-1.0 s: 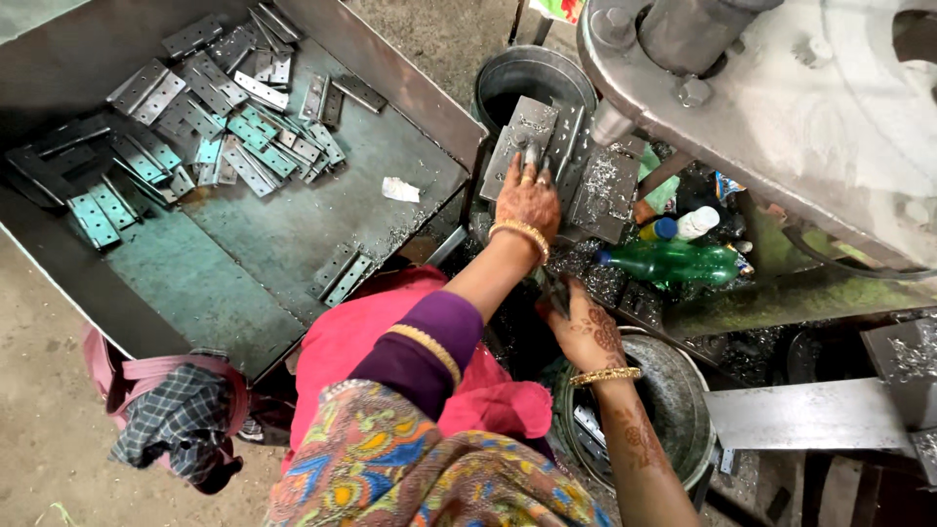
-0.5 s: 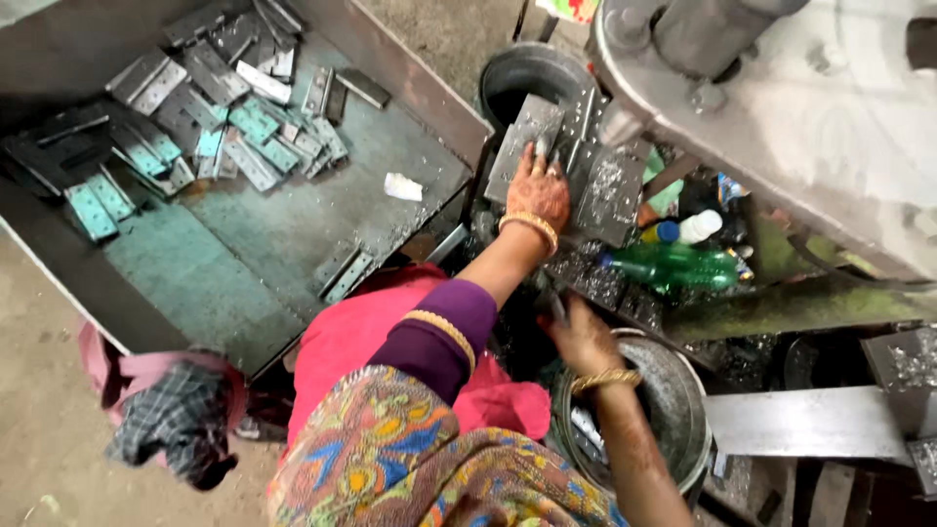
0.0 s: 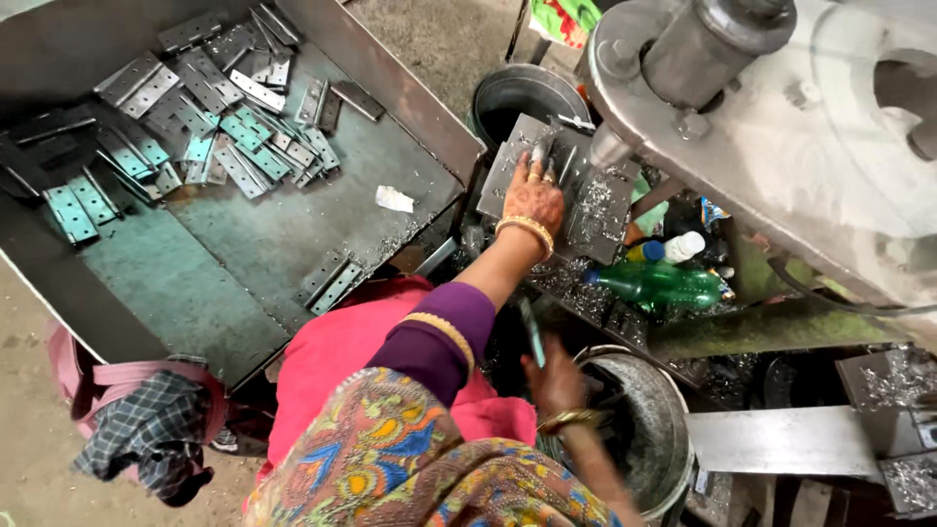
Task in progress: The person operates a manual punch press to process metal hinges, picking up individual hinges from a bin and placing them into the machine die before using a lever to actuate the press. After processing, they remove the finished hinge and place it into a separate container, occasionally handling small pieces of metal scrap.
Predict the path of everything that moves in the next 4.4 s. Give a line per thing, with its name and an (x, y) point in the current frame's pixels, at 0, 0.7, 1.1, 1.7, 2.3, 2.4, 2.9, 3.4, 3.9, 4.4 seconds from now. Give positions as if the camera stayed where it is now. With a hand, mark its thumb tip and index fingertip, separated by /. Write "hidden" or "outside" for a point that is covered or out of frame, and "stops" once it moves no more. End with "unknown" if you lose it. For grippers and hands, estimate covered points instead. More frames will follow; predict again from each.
metal press lever handle: (533, 331) (533, 324) (557, 305) (549, 308) (531, 337) (535, 332) (543, 325) (540, 315) (526, 307) (533, 309)
steel hinge leaf with holes: hidden hidden hidden (564, 190) (569, 177) (568, 178) (569, 168) (570, 160) stops
steel hinge leaf with holes: (337, 288) (337, 288) (337, 288) (337, 288) (337, 288) (337, 288) (337, 288) (337, 288) (341, 272) (369, 251)
dark steel hinge leaf: (322, 277) (322, 277) (322, 277) (322, 277) (322, 277) (322, 277) (322, 277) (322, 277) (331, 265) (360, 246)
left hand: (553, 202)/(549, 188) (545, 200)/(545, 179) (574, 229)/(581, 215) (559, 223)/(546, 214) (556, 217)/(553, 199) (555, 215)/(548, 204) (561, 209)/(555, 190) (455, 232)/(452, 208) (335, 279)/(320, 242) (361, 257)/(366, 242)
right hand: (529, 353)/(549, 337) (531, 345)/(554, 324) (545, 310)/(572, 282) (538, 330)/(563, 305) (525, 363)/(546, 346) (530, 360)/(548, 344) (534, 355)/(555, 341) (545, 333)/(581, 308) (534, 322)/(553, 298) (537, 327)/(553, 309)

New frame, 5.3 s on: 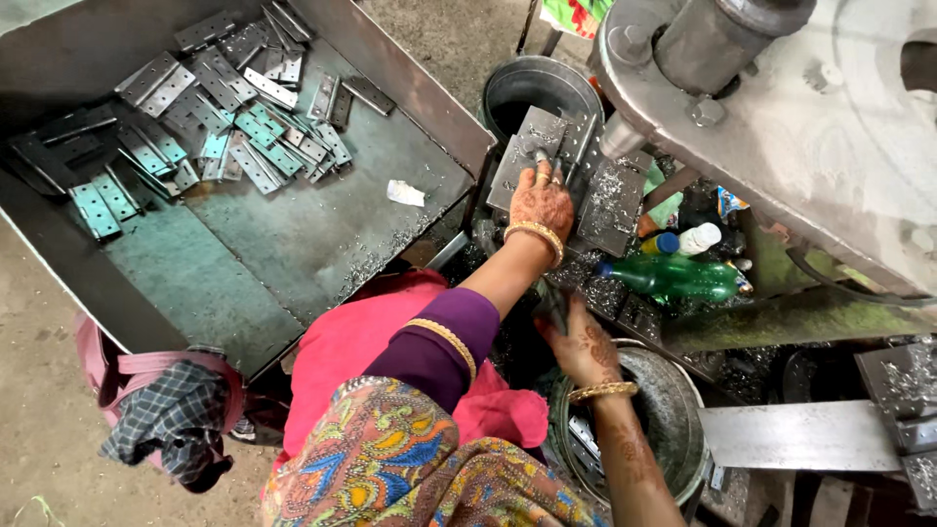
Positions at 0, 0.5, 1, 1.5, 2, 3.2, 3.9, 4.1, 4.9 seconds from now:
metal press lever handle: (553, 305) (542, 321) (537, 327) (539, 328) (560, 286) (537, 323) (534, 333) (540, 315) (579, 262)
steel hinge leaf with holes: (564, 176) (571, 168) (580, 150) (588, 140) hidden hidden hidden hidden hidden
dark steel hinge leaf: hidden hidden hidden hidden hidden (564, 179) (581, 157) (576, 157) hidden
left hand: (561, 206)/(553, 195) (560, 200)/(555, 184) (562, 194)/(559, 178) (562, 187)/(559, 171) (576, 217)/(584, 200) (555, 217)/(547, 203) (557, 195)/(554, 179) (551, 198)/(549, 180) unknown
right hand: (540, 327)/(566, 299) (537, 345)/(555, 326) (531, 355)/(553, 332) (526, 355)/(550, 335) (565, 295)/(601, 260) (529, 348)/(552, 333) (526, 359)/(548, 339) (533, 348)/(559, 329) (573, 262)/(586, 241)

